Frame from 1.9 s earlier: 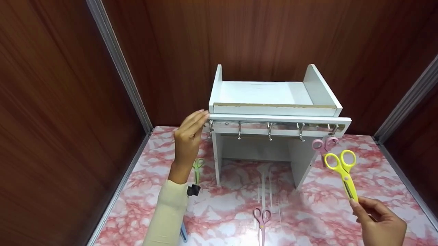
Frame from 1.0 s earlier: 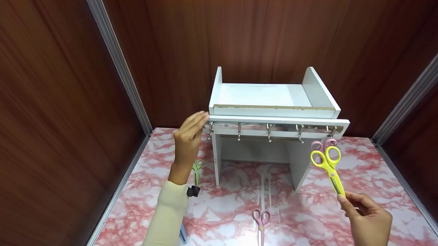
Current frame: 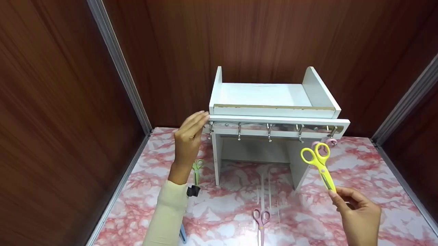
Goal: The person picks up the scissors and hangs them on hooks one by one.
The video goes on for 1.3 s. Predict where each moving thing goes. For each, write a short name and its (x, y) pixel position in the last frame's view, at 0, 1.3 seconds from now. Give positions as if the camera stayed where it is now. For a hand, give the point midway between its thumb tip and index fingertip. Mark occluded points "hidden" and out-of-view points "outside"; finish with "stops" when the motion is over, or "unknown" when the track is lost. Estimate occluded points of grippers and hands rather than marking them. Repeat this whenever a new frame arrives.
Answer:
yellow scissors: (321, 167) (309, 162)
right hand: (335, 187) (323, 181)

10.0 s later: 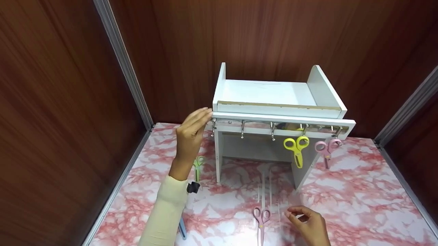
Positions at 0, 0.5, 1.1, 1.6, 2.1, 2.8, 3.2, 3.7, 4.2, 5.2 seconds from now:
right hand: (290, 209) (284, 217) (278, 224) (273, 229) (271, 233) (271, 235) (270, 234) (269, 235) (271, 234) (270, 229)

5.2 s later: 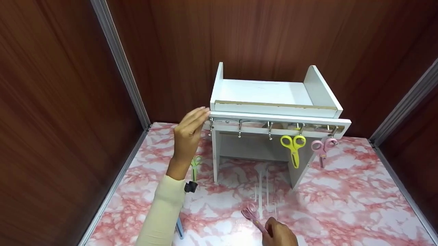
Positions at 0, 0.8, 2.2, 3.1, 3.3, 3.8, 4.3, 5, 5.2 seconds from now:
pink scissors: (255, 221) (258, 209) (263, 182) (265, 165) (266, 161) (268, 152) (269, 148) (268, 144) (267, 145)
right hand: (266, 227) (270, 218) (276, 192) (279, 177) (280, 173) (280, 165) (281, 161) (280, 158) (279, 157)

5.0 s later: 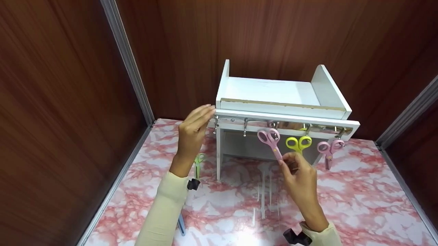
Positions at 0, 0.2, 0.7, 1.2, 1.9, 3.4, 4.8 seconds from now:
right hand: (285, 158) (285, 157) (284, 157) (283, 157) (282, 159) (279, 160) (329, 130)

